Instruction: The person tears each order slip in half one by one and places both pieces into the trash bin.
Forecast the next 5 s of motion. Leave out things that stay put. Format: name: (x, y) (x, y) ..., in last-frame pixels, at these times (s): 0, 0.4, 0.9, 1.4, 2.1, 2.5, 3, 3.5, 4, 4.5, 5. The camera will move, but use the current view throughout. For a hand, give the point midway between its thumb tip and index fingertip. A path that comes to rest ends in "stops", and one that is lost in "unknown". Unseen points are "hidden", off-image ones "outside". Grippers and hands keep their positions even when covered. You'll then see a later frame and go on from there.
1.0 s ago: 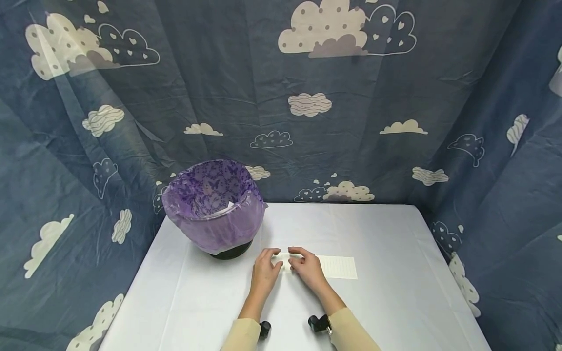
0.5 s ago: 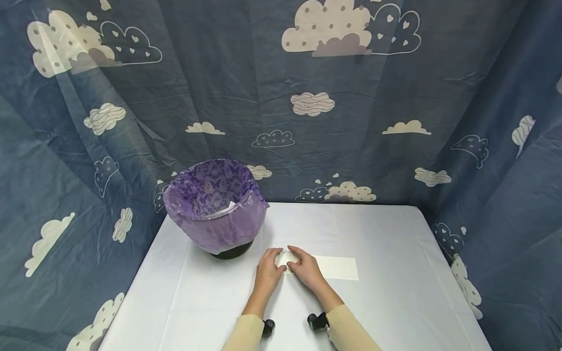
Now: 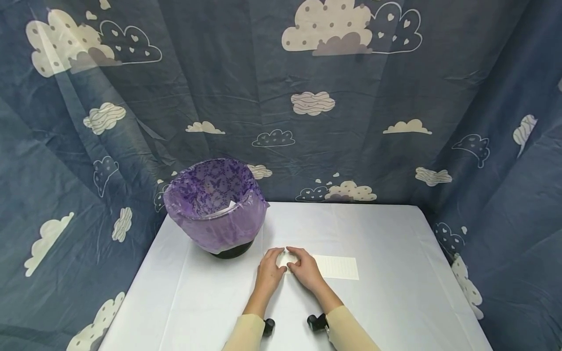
white paper order slip: (286, 261) (288, 262) (287, 266) (290, 260) (294, 256) (294, 255) (294, 254) (297, 251) (301, 249) (312, 250) (313, 250)
left hand: (293, 256) (292, 257) (294, 257) (297, 251) (301, 245) (301, 244) (300, 243) (297, 242) (295, 242) (288, 240) (290, 240)
right hand: (296, 255) (295, 255) (296, 256) (299, 250) (303, 244) (304, 243) (305, 241) (309, 238) (313, 238) (323, 236) (323, 235)

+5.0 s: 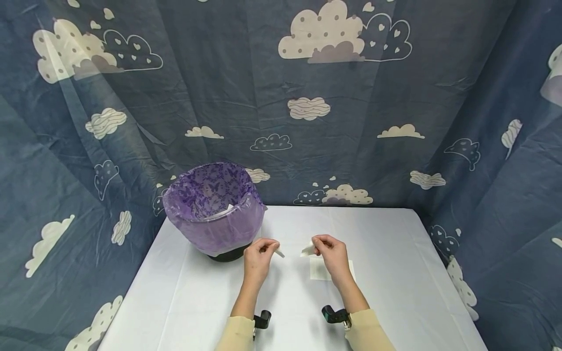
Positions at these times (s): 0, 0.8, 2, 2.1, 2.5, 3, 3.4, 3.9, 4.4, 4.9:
white paper order slip: (309, 251) (290, 226) (221, 200) (220, 201) (215, 199) (220, 209) (215, 211) stops
left hand: (287, 242) (278, 223) (218, 198) (218, 199) (220, 197) (219, 195) (226, 198) (245, 203) (271, 216) (294, 229)
right hand: (320, 237) (303, 214) (235, 191) (233, 193) (229, 195) (229, 192) (239, 192) (272, 195) (314, 210) (339, 229)

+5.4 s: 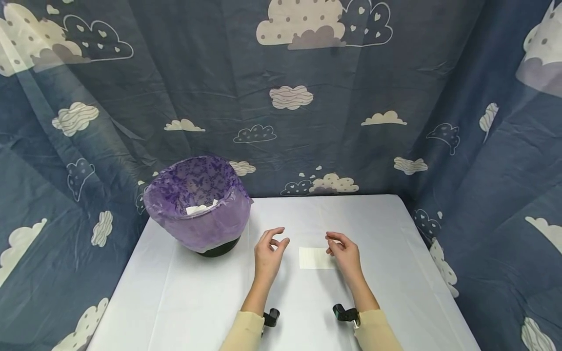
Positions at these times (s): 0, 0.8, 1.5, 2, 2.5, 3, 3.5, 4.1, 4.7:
white paper order slip: (319, 258) (319, 258) (316, 258) (314, 260) (312, 261) (308, 260) (302, 259) (296, 255) (285, 248)
left hand: (295, 233) (308, 245) (311, 248) (311, 251) (314, 258) (315, 259) (311, 252) (305, 242) (295, 233)
right hand: (335, 236) (337, 247) (336, 250) (331, 252) (327, 253) (320, 255) (315, 252) (311, 245) (301, 235)

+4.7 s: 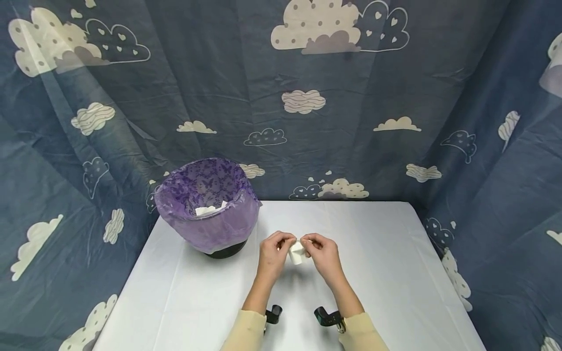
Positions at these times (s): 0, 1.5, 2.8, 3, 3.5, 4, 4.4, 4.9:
white paper order slip: (298, 253) (290, 246) (290, 243) (295, 241) (301, 240) (303, 237) (293, 228) (264, 198)
left hand: (304, 238) (295, 231) (288, 233) (288, 232) (282, 232) (278, 231) (274, 223) (249, 200)
right hand: (309, 240) (301, 233) (306, 231) (307, 232) (313, 232) (316, 229) (306, 218) (276, 189)

